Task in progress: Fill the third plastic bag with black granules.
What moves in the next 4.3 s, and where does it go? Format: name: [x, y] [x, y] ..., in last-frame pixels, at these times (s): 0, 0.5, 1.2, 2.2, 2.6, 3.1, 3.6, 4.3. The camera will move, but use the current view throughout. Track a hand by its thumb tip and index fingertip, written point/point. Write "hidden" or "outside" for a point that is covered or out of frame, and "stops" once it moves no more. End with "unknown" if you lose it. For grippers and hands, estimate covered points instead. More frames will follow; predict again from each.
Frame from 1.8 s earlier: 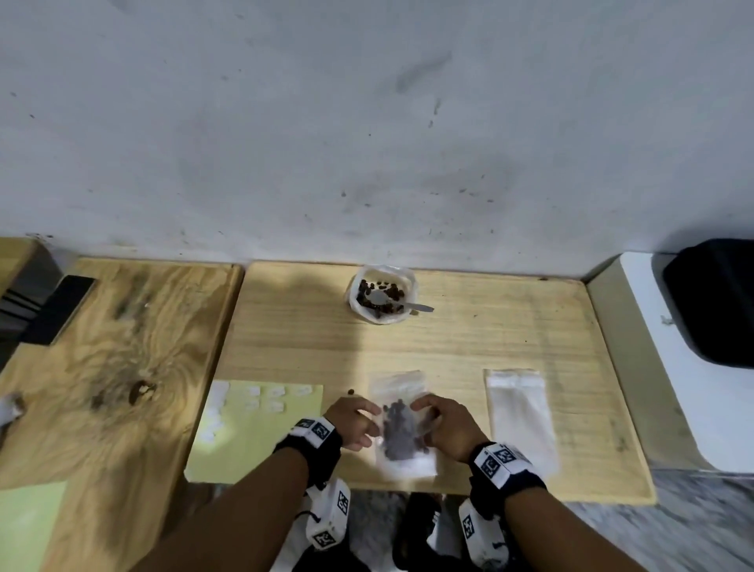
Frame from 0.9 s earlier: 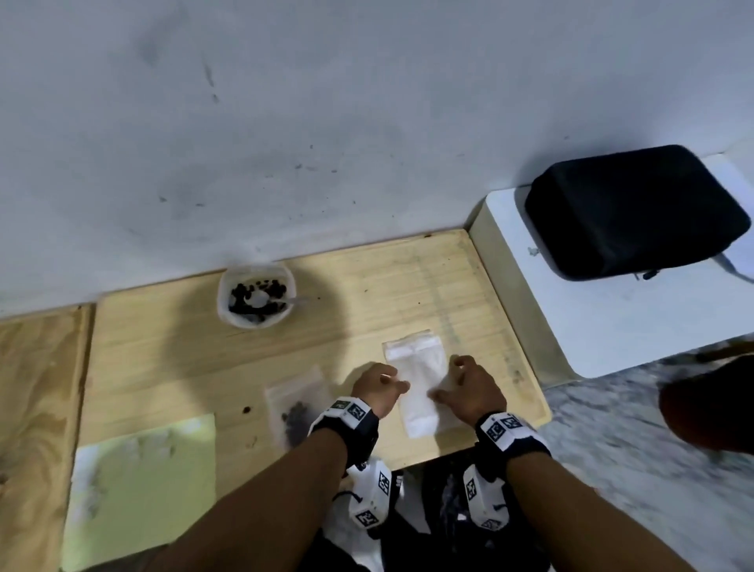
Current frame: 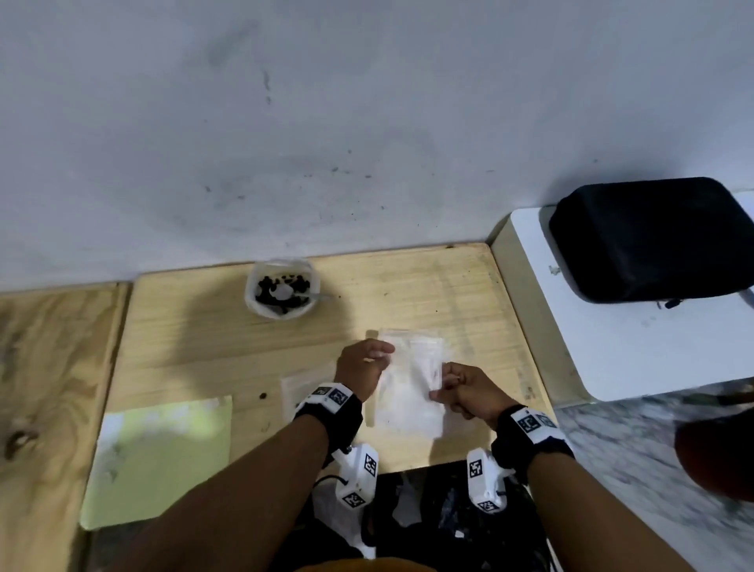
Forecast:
clear plastic zip bag: [410, 383] [303, 326] [257, 324] [281, 318] [269, 320] [237, 341] [245, 332] [245, 334]
metal spoon: [304, 294] [304, 294] hidden hidden hidden [299, 293] [299, 267] [287, 274]
left hand: [387, 361]/[393, 355] [293, 327]/[293, 319] [260, 318]/[260, 343] [301, 353]/[289, 280] [287, 346]/[274, 294] [263, 321]/[243, 303] [273, 318]/[252, 298] [271, 317]/[249, 301]
right hand: [434, 399]/[453, 384] [330, 348]/[332, 337] [270, 333]/[281, 334] [296, 321]/[302, 325] [306, 315]/[291, 315] [310, 300]/[330, 298] [317, 271]/[322, 272] [308, 274]/[313, 278]

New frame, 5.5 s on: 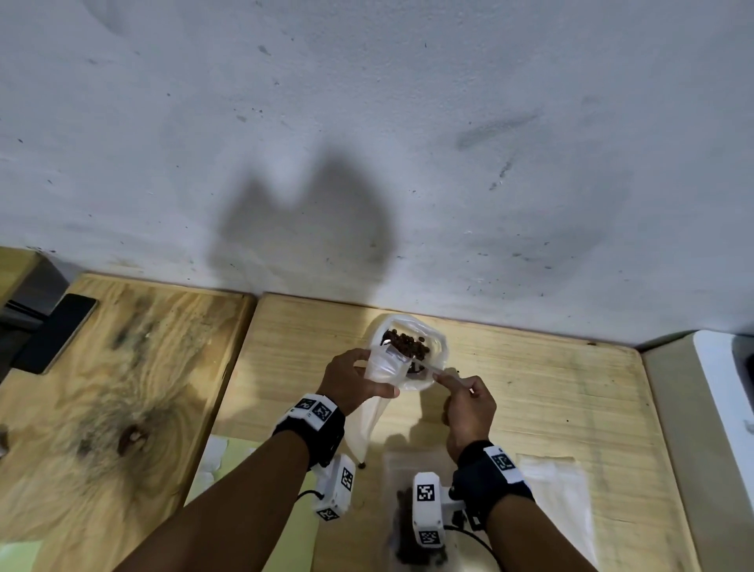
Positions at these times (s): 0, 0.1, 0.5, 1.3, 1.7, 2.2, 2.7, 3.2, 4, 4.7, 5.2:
clear plastic zip bag: [375, 402] [374, 403] [378, 391] [378, 397] [378, 396] [380, 391] [388, 383] [389, 383] [393, 391] [385, 382] [386, 386]
metal spoon: [436, 370] [438, 367] [458, 364] [442, 357] [424, 372] [448, 360] [454, 386] [461, 369] [428, 378] [439, 365] [462, 380]
left hand: [403, 393]/[380, 359] [400, 396]/[377, 359] [397, 402]/[378, 359] [400, 397]/[378, 360] [400, 398]/[380, 362] [401, 400]/[379, 357] [405, 411]/[382, 365] stops
right hand: [438, 378]/[460, 393] [449, 378]/[470, 392] [481, 371]/[505, 387] [450, 366]/[463, 382] [425, 380]/[438, 391] [473, 371]/[493, 388] [473, 397]/[498, 415] [479, 383]/[494, 401] [435, 394]/[443, 400] [461, 385]/[477, 390] [492, 392]/[520, 410]

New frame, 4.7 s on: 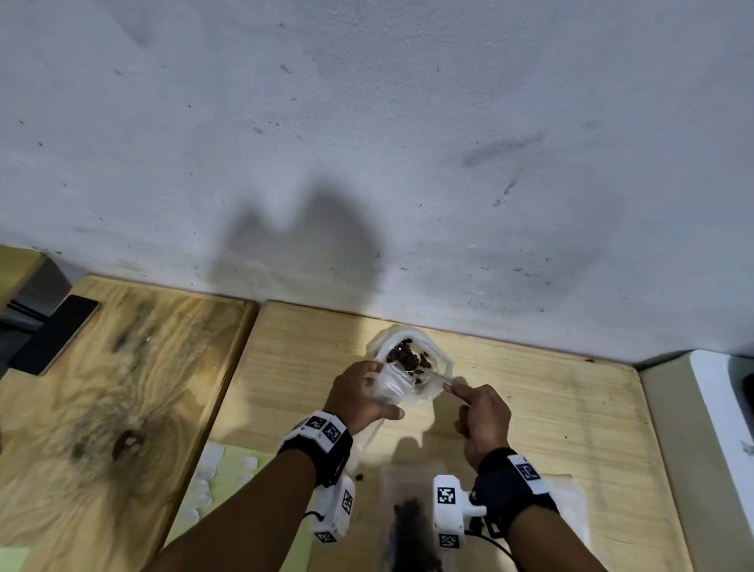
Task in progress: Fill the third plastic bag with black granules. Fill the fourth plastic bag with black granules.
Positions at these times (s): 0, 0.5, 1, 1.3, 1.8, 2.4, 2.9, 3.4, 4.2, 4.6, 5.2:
clear plastic zip bag: [385, 393] [387, 397] [392, 402] [391, 406] [379, 411] [415, 435] [429, 433] [427, 432] [415, 527] [418, 547] [420, 542]
clear plastic zip bag: [567, 509] [567, 509] [567, 509] [567, 509] [567, 509] [567, 509] [567, 509] [567, 509] [567, 509] [567, 509] [546, 533]
metal spoon: [439, 376] [461, 390] [453, 407] [449, 387] [439, 385] hidden hidden hidden [424, 382] stops
left hand: [404, 414]/[379, 367] [404, 420]/[380, 373] [407, 428]/[385, 382] [408, 429]/[386, 379] [409, 418]/[378, 364] [438, 423]/[414, 361] [415, 375]/[413, 381] [402, 363]/[413, 378] [377, 504]/[392, 509] [385, 506]/[385, 503] [540, 531]/[532, 518]
right hand: [461, 398]/[477, 403] [492, 405]/[520, 423] [474, 426]/[495, 444] [477, 392]/[494, 396] [448, 399]/[452, 404] [438, 398]/[451, 401] [442, 383]/[447, 391] [460, 373]/[481, 390] [454, 533]/[432, 511] [438, 554]/[435, 518] [558, 555]/[593, 527]

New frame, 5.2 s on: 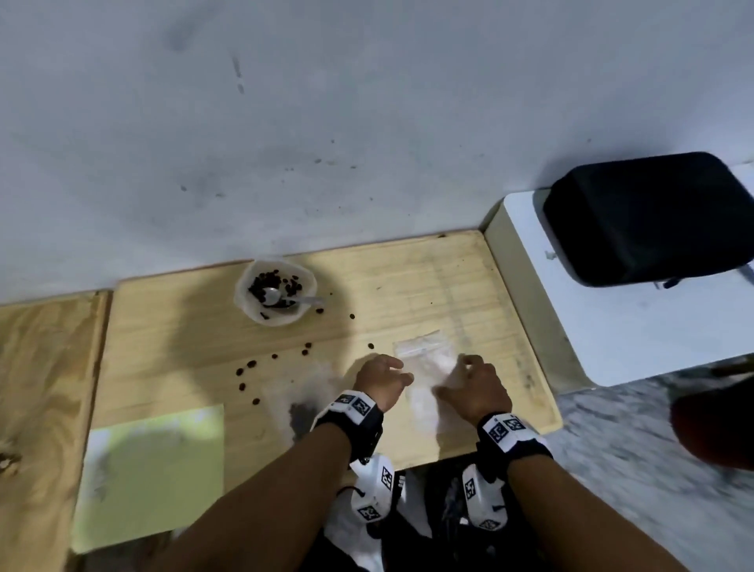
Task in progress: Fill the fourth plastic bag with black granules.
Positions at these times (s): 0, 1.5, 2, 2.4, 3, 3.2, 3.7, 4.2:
clear plastic zip bag: [431, 381] [313, 320] [255, 330] [262, 328] [261, 308] [264, 316] [265, 317] [265, 335]
left hand: [412, 377]/[407, 371] [312, 306]/[305, 310] [254, 313]/[251, 320] [259, 316]/[263, 331] [296, 347]/[251, 267] [288, 357]/[261, 273] [284, 350]/[257, 272] [274, 360]/[268, 306]
right hand: [433, 389]/[460, 360] [333, 322]/[333, 313] [273, 324]/[268, 326] [274, 321]/[273, 323] [303, 308]/[274, 302] [284, 315]/[263, 309] [290, 314]/[268, 309] [294, 327]/[280, 325]

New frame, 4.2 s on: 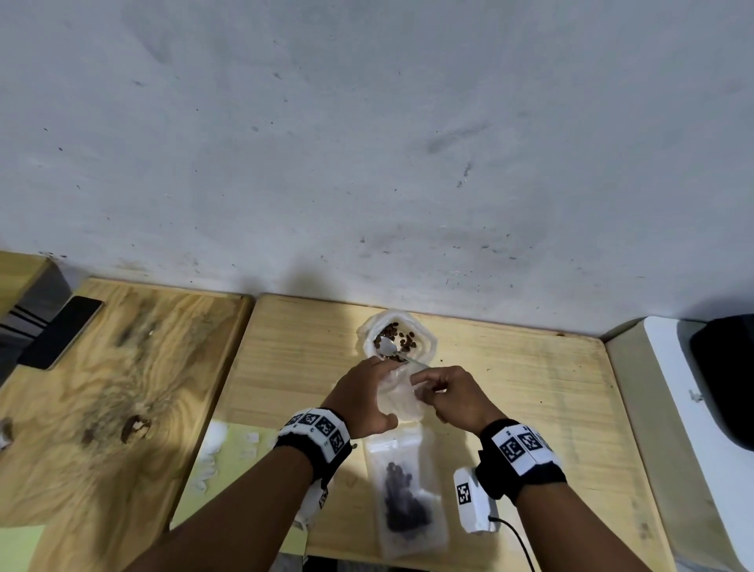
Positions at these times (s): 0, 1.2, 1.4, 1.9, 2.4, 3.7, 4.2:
clear plastic zip bag: [401, 393] [368, 381] [368, 381] [376, 380] [368, 377] [371, 365] [372, 364]
metal spoon: [392, 350] [429, 324] [423, 326] [412, 357] [426, 339] [430, 337] [423, 342]
left hand: [398, 419]/[401, 362] [382, 372]/[378, 350] [381, 379]/[381, 352] [393, 383]/[383, 347] [384, 384]/[373, 345] [382, 379]/[369, 334] [380, 379]/[370, 334]
right hand: [421, 391]/[410, 386] [442, 337]/[448, 343] [438, 338]/[444, 347] [414, 361]/[425, 370] [450, 350]/[462, 357] [441, 351]/[451, 358] [434, 356]/[445, 363]

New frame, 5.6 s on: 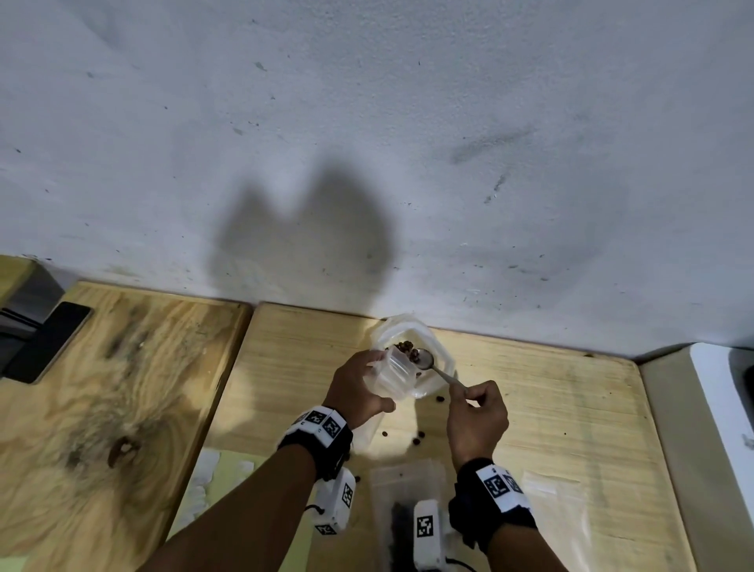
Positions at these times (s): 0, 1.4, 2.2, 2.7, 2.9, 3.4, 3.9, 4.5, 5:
clear plastic zip bag: [384, 393] [380, 396] [383, 398] [382, 405] [379, 406] [376, 402] [382, 401] [382, 409] [367, 414]
metal spoon: [439, 372] [444, 361] [464, 357] [433, 377] [429, 374] [426, 369] [459, 364] [442, 378] [425, 398]
left hand: [394, 407]/[384, 357] [392, 408]/[384, 357] [393, 415]/[386, 363] [394, 422]/[390, 370] [388, 417]/[388, 368] [387, 411]/[382, 367] [401, 416]/[387, 364] [403, 425]/[388, 367] [386, 425]/[363, 365]
right hand: [460, 386]/[467, 400] [475, 381]/[496, 392] [501, 369]/[515, 383] [452, 379]/[463, 390] [454, 387]/[458, 393] [452, 384]/[473, 398] [503, 370]/[530, 385] [473, 376]/[486, 396] [458, 394]/[460, 382]

